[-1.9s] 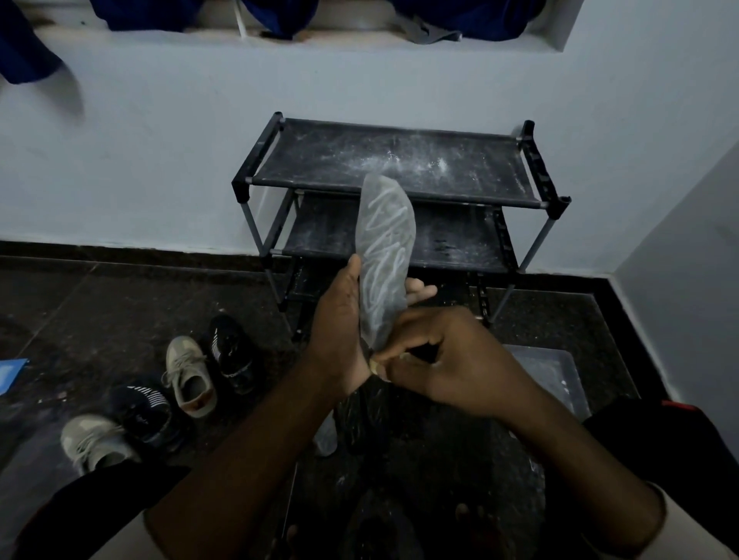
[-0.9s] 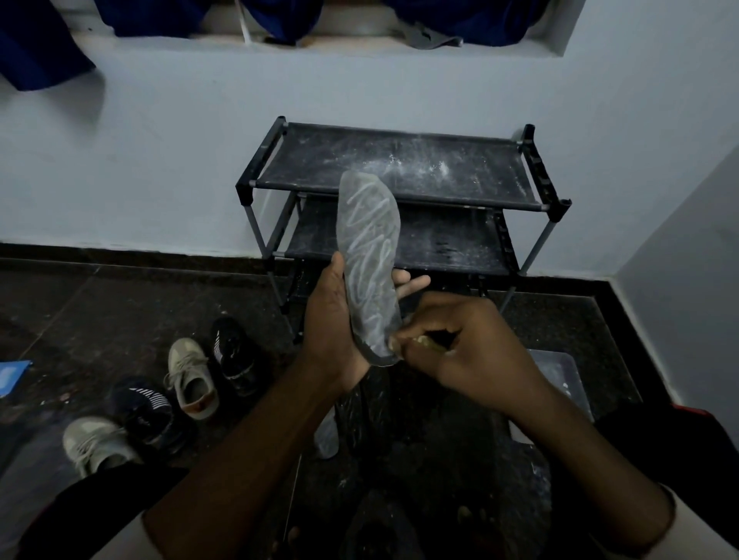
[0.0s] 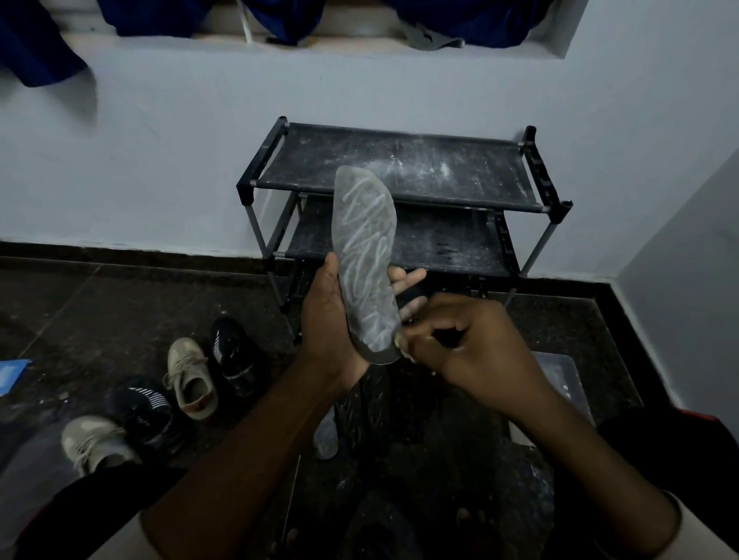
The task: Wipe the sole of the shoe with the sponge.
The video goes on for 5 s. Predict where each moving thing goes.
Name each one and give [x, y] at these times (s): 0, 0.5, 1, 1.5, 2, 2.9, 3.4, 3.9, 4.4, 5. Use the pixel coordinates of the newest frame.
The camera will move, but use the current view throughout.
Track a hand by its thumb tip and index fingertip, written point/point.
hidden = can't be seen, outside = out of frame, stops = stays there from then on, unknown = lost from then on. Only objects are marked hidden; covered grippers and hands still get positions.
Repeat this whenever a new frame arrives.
gray shoe insole: [364, 263] [360, 261] [368, 258] [371, 262] [366, 262] [375, 262] [383, 259] [387, 264] stops
small yellow sponge: [403, 344] [395, 366] [397, 327] [398, 334] [377, 344] [372, 360] [366, 349] [375, 335] [379, 352] [385, 351]
left hand: [340, 255]/[397, 258] [335, 252]/[395, 251] [340, 258]/[393, 259] [341, 258]/[399, 259] [337, 259]/[398, 263] [347, 259]/[411, 268] [356, 262]/[414, 272] stops
right hand: [408, 339]/[401, 341] [395, 356]/[393, 361] [405, 328]/[394, 328] [406, 331]/[397, 328] [383, 348]/[373, 341] [373, 352]/[367, 345] [369, 352]/[360, 344] [380, 331]/[371, 324] [387, 348]/[375, 345] [393, 347]/[381, 346]

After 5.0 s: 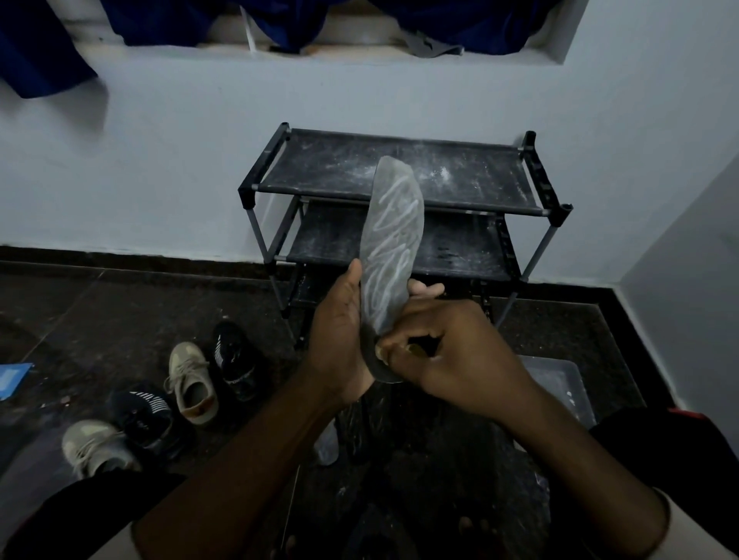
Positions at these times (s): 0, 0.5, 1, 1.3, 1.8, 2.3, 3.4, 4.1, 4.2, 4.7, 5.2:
gray shoe insole: [388, 267] [390, 266] [382, 281] [378, 272] [380, 273] [381, 272] [356, 288] stops
small yellow sponge: [382, 352] [383, 339] [392, 339] [396, 326] [399, 332] [397, 321] [396, 355] [371, 349] [374, 348] [369, 361] [356, 375]
left hand: [358, 267]/[410, 269] [362, 264]/[414, 270] [354, 265]/[407, 269] [351, 266]/[411, 279] [353, 267]/[410, 281] [354, 270]/[416, 277] [313, 242]/[370, 242] [313, 247]/[380, 243] [313, 247]/[378, 243] [315, 247]/[383, 245] [314, 249]/[382, 251]
right hand: [390, 348]/[378, 347] [392, 335]/[379, 333] [392, 342]/[382, 333] [400, 328]/[391, 324] [401, 333]/[399, 339] [401, 328]/[394, 331] [391, 341]/[388, 334] [379, 347]/[369, 334] [383, 344]/[374, 332] [376, 354]/[367, 347] [362, 369]/[355, 366]

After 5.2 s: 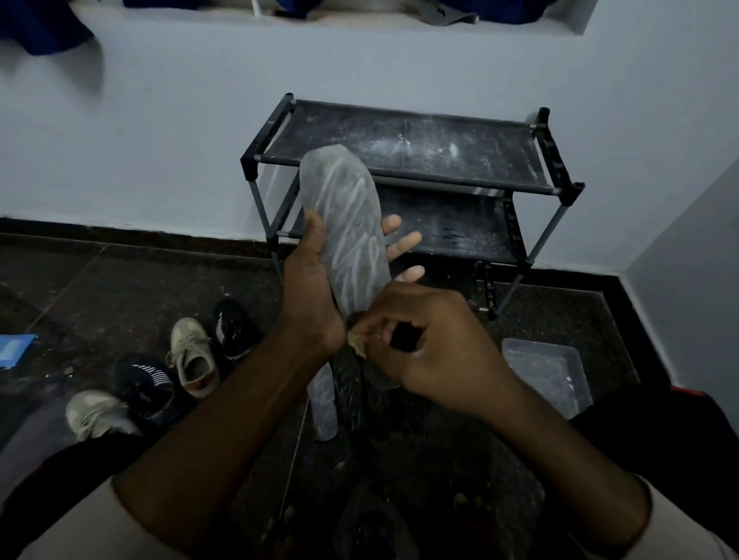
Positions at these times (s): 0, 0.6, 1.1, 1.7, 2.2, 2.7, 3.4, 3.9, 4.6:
gray shoe insole: [354, 260] [357, 263] [362, 267] [368, 271] [375, 278] [371, 280] [376, 283] [371, 275] [372, 278]
small yellow sponge: [358, 343] [361, 342] [368, 337] [373, 330] [366, 336] [385, 325] [391, 319] [400, 317] [399, 315]
left hand: [318, 216]/[388, 221] [322, 217]/[391, 218] [331, 216]/[389, 218] [330, 225]/[399, 226] [341, 229]/[410, 233] [335, 228]/[399, 229] [340, 230]/[393, 231] stops
right hand: [364, 337]/[357, 334] [366, 335]/[360, 332] [371, 327]/[364, 321] [377, 322]/[371, 316] [376, 329]/[367, 326] [385, 329]/[375, 318] [398, 316]/[389, 315] [406, 312]/[403, 317] [406, 311]/[400, 314]

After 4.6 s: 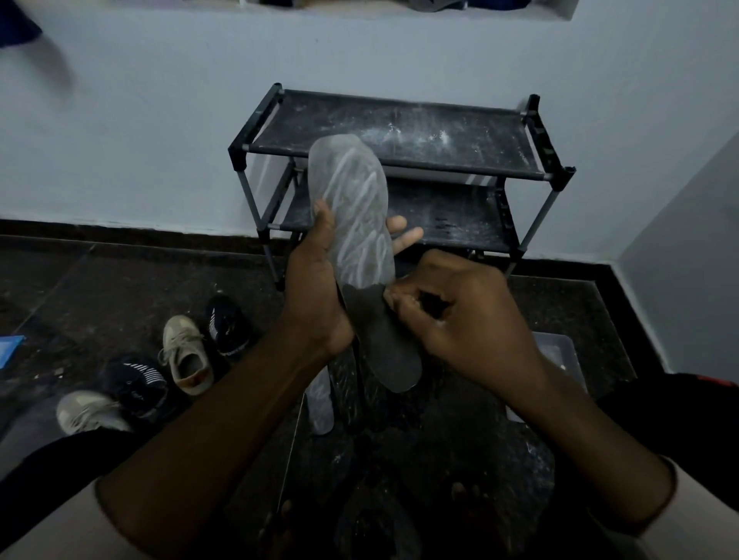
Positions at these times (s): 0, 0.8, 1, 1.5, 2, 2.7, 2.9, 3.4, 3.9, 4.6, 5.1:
gray shoe insole: [363, 262] [368, 269] [372, 272] [371, 269] [367, 267] [369, 265] [367, 264] [373, 247] [363, 263] [379, 243] [384, 305]
small yellow sponge: [390, 298] [388, 289] [397, 277] [391, 284] [385, 296] [380, 285] [361, 302] [359, 285] [356, 329] [362, 283] [368, 277]
left hand: [326, 207]/[382, 211] [334, 210]/[387, 215] [341, 214]/[395, 222] [340, 212]/[391, 218] [338, 209]/[390, 219] [341, 214]/[404, 224] [337, 213]/[396, 222] [345, 215]/[403, 231] [339, 214]/[409, 229] [355, 217]/[416, 232] [333, 216]/[411, 225]
right hand: [397, 294]/[392, 297] [395, 287]/[394, 298] [404, 270]/[399, 281] [400, 279]/[393, 283] [387, 298]/[377, 290] [391, 280]/[380, 274] [373, 299]/[363, 291] [366, 287]/[360, 276] [363, 322]/[353, 312] [371, 283]/[363, 273] [373, 271]/[368, 267]

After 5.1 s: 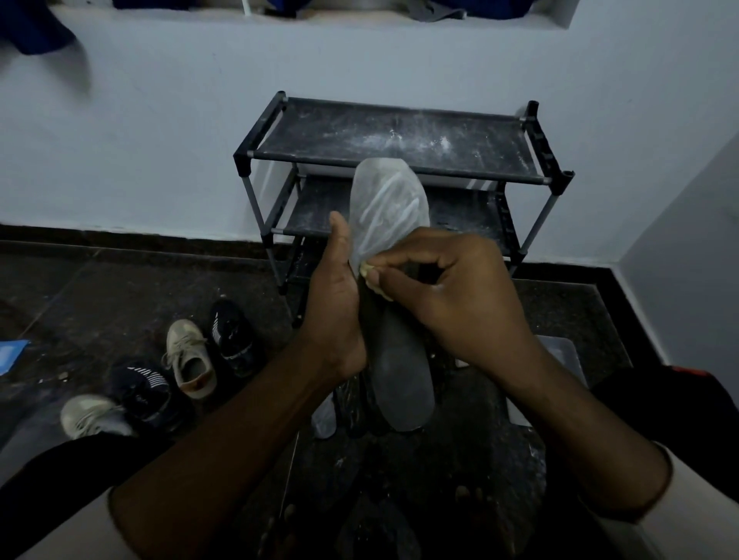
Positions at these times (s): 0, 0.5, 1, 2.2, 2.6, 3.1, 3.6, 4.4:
gray shoe insole: [388, 306] [389, 317] [389, 322] [387, 295] [394, 293] [392, 288] [396, 292] [407, 293]
small yellow sponge: [372, 278] [370, 288] [371, 294] [394, 285] [412, 269] [415, 282] [419, 279] [422, 264]
left hand: [338, 219]/[414, 227] [344, 221]/[414, 228] [362, 224]/[417, 237] [365, 226]/[423, 233] [368, 231]/[429, 237] [365, 226]/[424, 239] [373, 231]/[426, 240] [421, 307]/[423, 250]
right hand: [377, 273]/[372, 268] [374, 284]/[369, 277] [380, 291]/[371, 286] [403, 281]/[397, 284] [420, 265]/[414, 265] [422, 278]/[418, 278] [426, 276]/[423, 279] [429, 262]/[426, 259]

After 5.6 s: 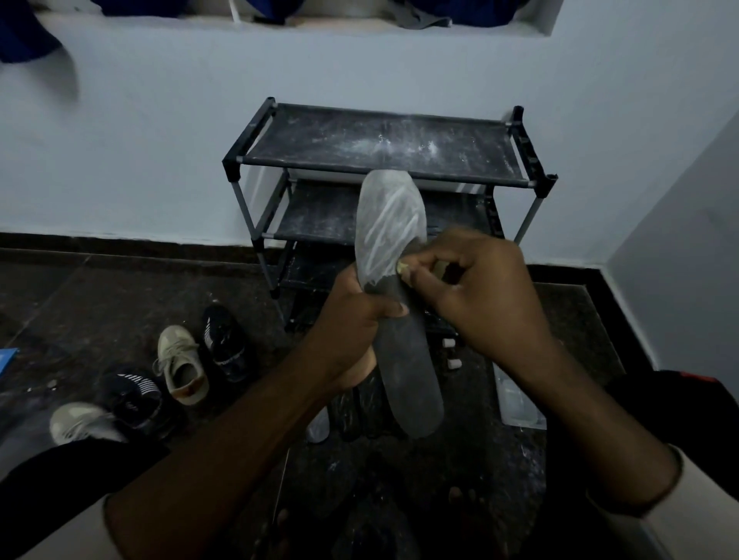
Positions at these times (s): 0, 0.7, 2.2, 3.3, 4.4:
gray shoe insole: [395, 298] [396, 300] [411, 319] [407, 326] [417, 329]
small yellow sponge: [403, 269] [404, 273] [381, 278] [402, 286] [397, 266]
left hand: [409, 311]/[417, 262] [410, 315]/[418, 268] [417, 324]/[425, 285] [418, 319]/[417, 278] [421, 321]/[418, 261]
right hand: [412, 269]/[407, 266] [412, 270]/[408, 265] [391, 279]/[383, 266] [410, 282]/[401, 274] [404, 265]/[397, 259]

